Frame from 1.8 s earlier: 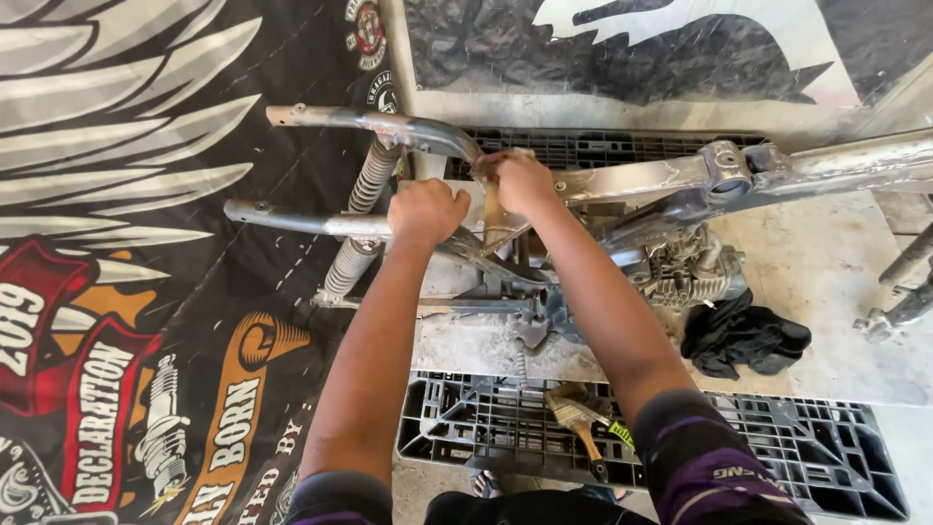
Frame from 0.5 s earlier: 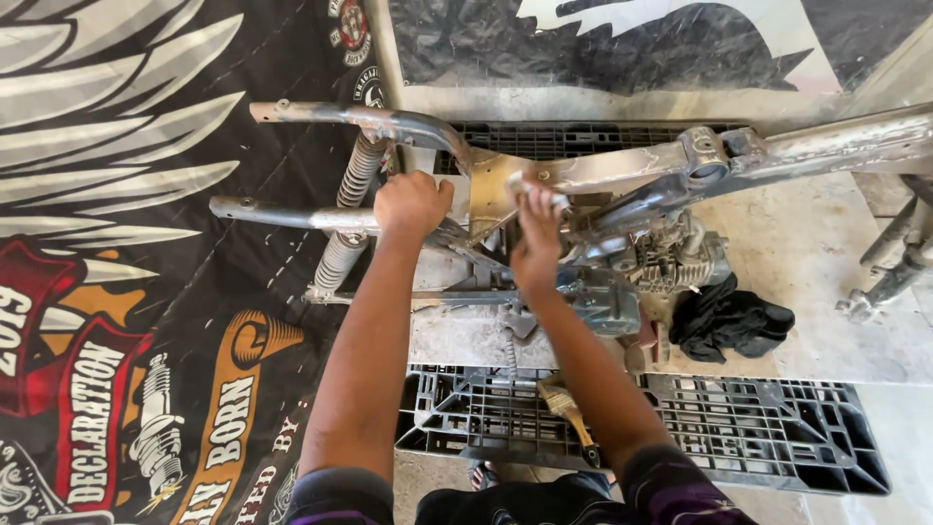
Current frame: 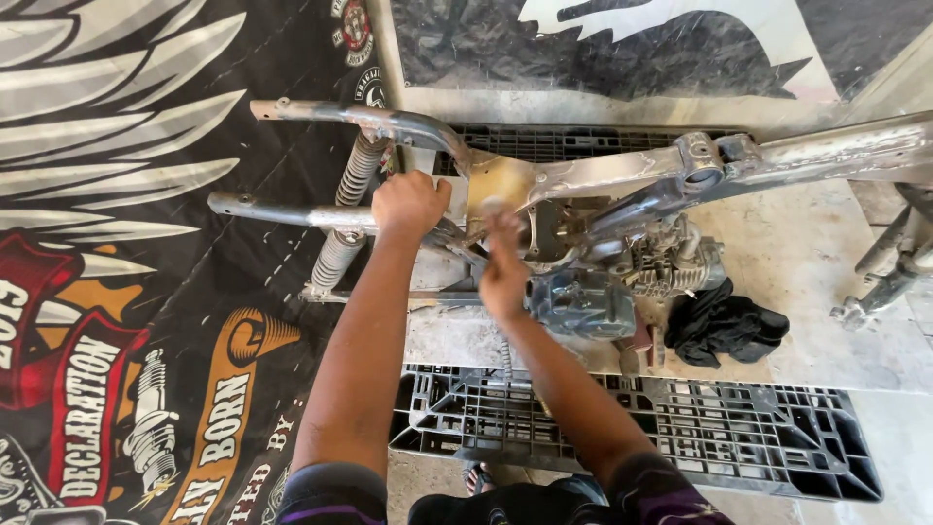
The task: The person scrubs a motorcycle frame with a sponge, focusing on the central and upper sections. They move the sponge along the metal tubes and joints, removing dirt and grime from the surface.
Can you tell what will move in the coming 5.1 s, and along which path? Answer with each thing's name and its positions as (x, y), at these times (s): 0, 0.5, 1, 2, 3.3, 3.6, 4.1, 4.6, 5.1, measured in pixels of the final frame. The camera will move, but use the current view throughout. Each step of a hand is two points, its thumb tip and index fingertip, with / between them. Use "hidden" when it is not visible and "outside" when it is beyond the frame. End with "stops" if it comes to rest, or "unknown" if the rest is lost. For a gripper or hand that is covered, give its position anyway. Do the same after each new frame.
maroon and white sanding sponge: (499, 216) (484, 224) (494, 233) (502, 275) (462, 247) (474, 256) (505, 271) (484, 257) (493, 270)
right hand: (497, 255)/(489, 219) (488, 258)/(474, 219) (495, 261)/(482, 232) (501, 286)/(493, 277) (460, 254)/(458, 259) (472, 259)/(473, 264) (509, 270)/(507, 275) (483, 264)/(486, 266) (488, 271)/(494, 275)

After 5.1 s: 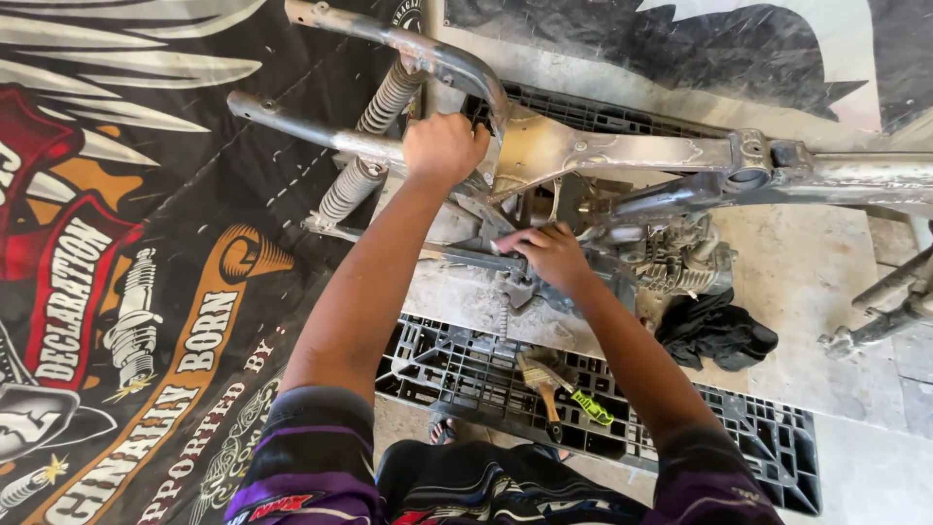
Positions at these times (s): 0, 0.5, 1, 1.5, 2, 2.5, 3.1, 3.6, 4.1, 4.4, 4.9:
maroon and white sanding sponge: (515, 242) (490, 218) (515, 236) (523, 240) (517, 239) (586, 297) (639, 424) (720, 337) (921, 168) outside outside
left hand: (483, 136)/(464, 148) (482, 134)/(468, 147) (487, 137)/(472, 148) (487, 145)/(471, 154) (484, 136)/(454, 160) (487, 168)/(473, 159) (505, 240)/(504, 197) (516, 237)/(514, 194) (604, 209)/(586, 147) (685, 181)/(666, 128) (708, 155)/(657, 159)
right hand: (510, 242)/(515, 248) (485, 221)/(487, 226) (510, 237)/(508, 244) (525, 242)/(522, 249) (525, 245)/(505, 248) (580, 309)/(579, 309) (647, 435)/(652, 432) (728, 351)/(742, 342) (865, 172)/(889, 152) outside outside/(923, 155)

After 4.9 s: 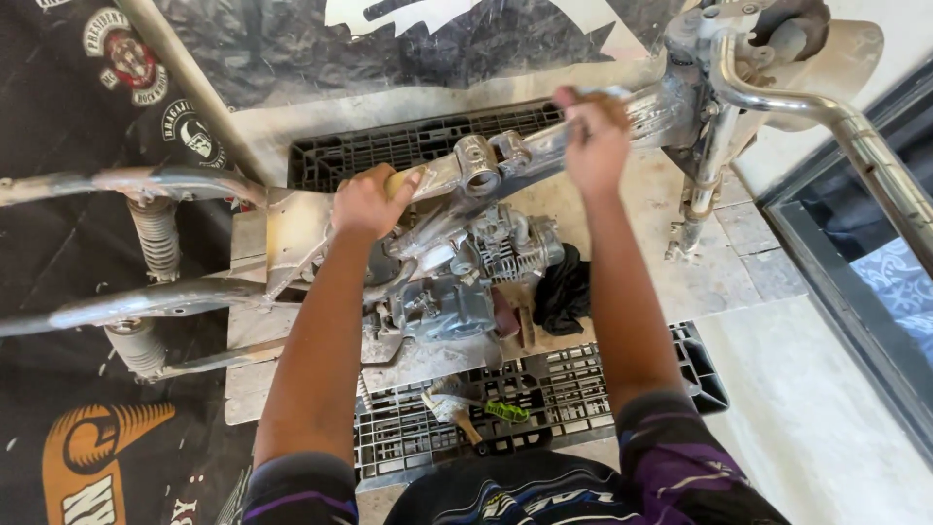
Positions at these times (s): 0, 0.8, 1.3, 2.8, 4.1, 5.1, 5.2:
maroon and white sanding sponge: (590, 101) (634, 83) (596, 89) (583, 115) (586, 100) (602, 105) (534, 133)
right hand: (577, 103)/(561, 114) (632, 102)/(623, 94) (575, 98)/(577, 101) (591, 130)/(564, 109) (572, 116)/(562, 100) (592, 111)/(577, 97) (532, 150)/(517, 143)

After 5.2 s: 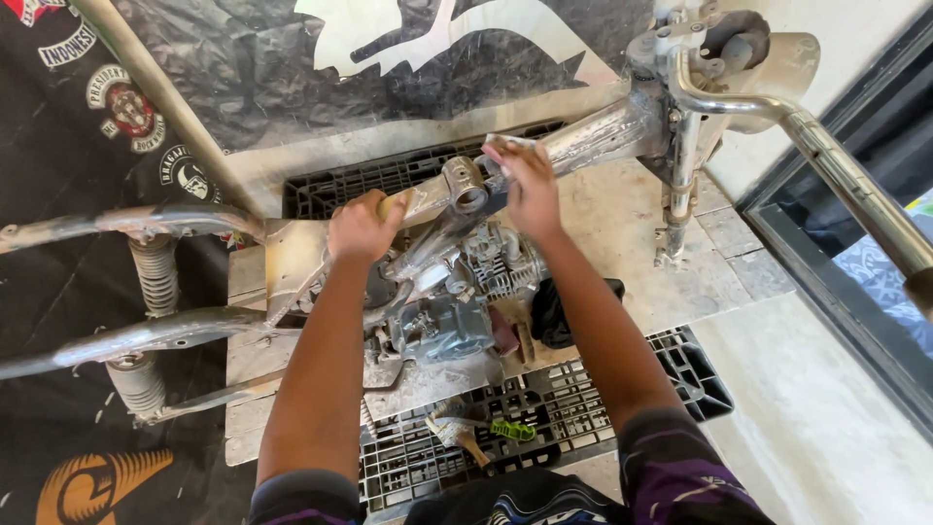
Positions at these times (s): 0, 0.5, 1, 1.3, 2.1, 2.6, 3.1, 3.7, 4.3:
maroon and white sanding sponge: (509, 150) (554, 129) (613, 129) (626, 125) (650, 129) (635, 98) (634, 101) (539, 142) (593, 109)
right hand: (509, 165)/(494, 160) (552, 151)/(539, 141) (602, 157)/(607, 127) (602, 158)/(618, 126) (645, 133)/(663, 114) (623, 112)/(651, 87) (599, 132)/(629, 97) (542, 170)/(526, 146) (596, 144)/(571, 114)

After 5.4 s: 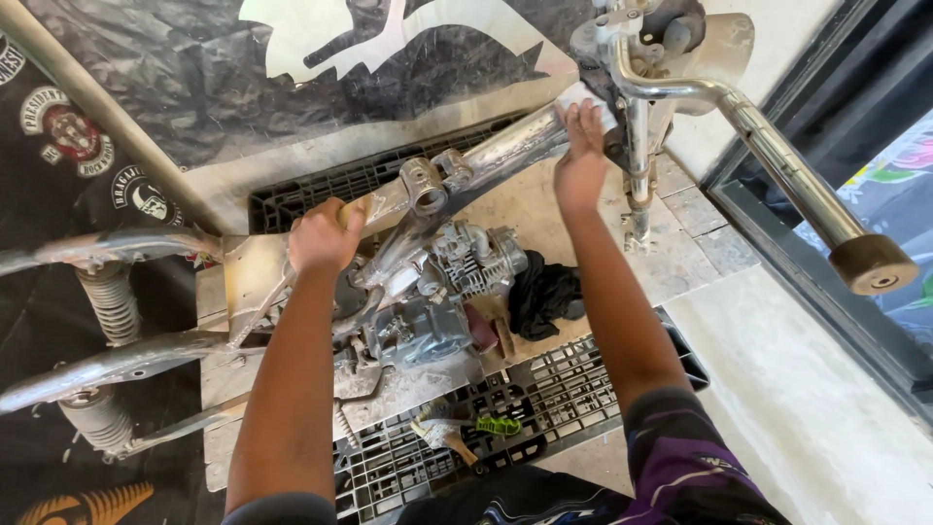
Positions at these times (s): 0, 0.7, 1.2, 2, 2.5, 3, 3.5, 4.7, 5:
maroon and white sanding sponge: (582, 106) (525, 139) (490, 134) (516, 109) (557, 122) (581, 112) (599, 118) (577, 127) (606, 127)
right hand: (572, 144)/(569, 106) (540, 167)/(511, 143) (514, 162)/(470, 149) (522, 131)/(493, 111) (537, 162)/(544, 126) (559, 145)/(571, 109) (575, 152)/(597, 112) (551, 161)/(569, 125) (570, 156)/(598, 126)

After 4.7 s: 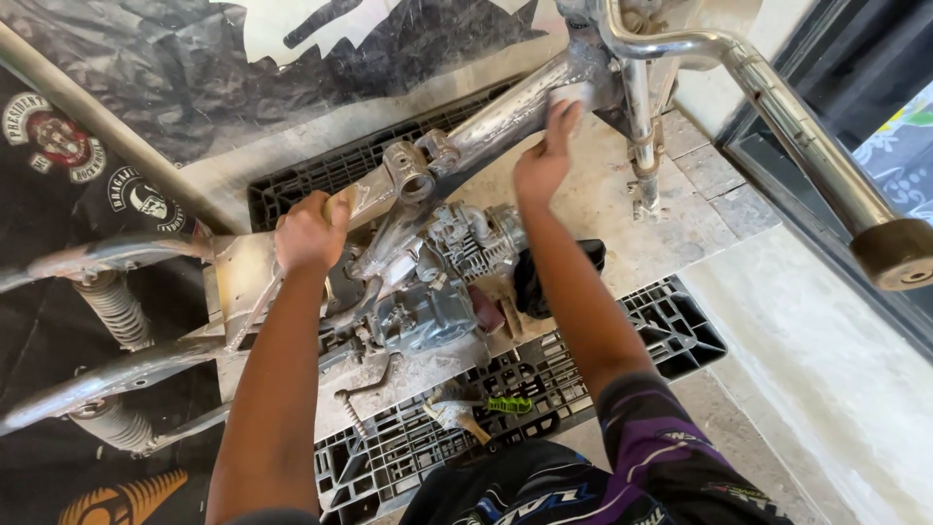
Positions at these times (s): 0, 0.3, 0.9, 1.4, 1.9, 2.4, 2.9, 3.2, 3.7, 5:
maroon and white sanding sponge: (570, 99) (603, 96) (520, 124) (500, 136) (468, 175) (574, 93) (598, 95) (472, 147) (420, 212) (421, 221)
right hand: (543, 137)/(561, 97) (565, 130)/(593, 96) (507, 162)/(517, 125) (485, 168)/(493, 135) (452, 186)/(456, 186) (560, 92)/(559, 98) (591, 90)/(591, 104) (456, 158)/(460, 161) (419, 213)/(421, 223) (408, 225)/(410, 224)

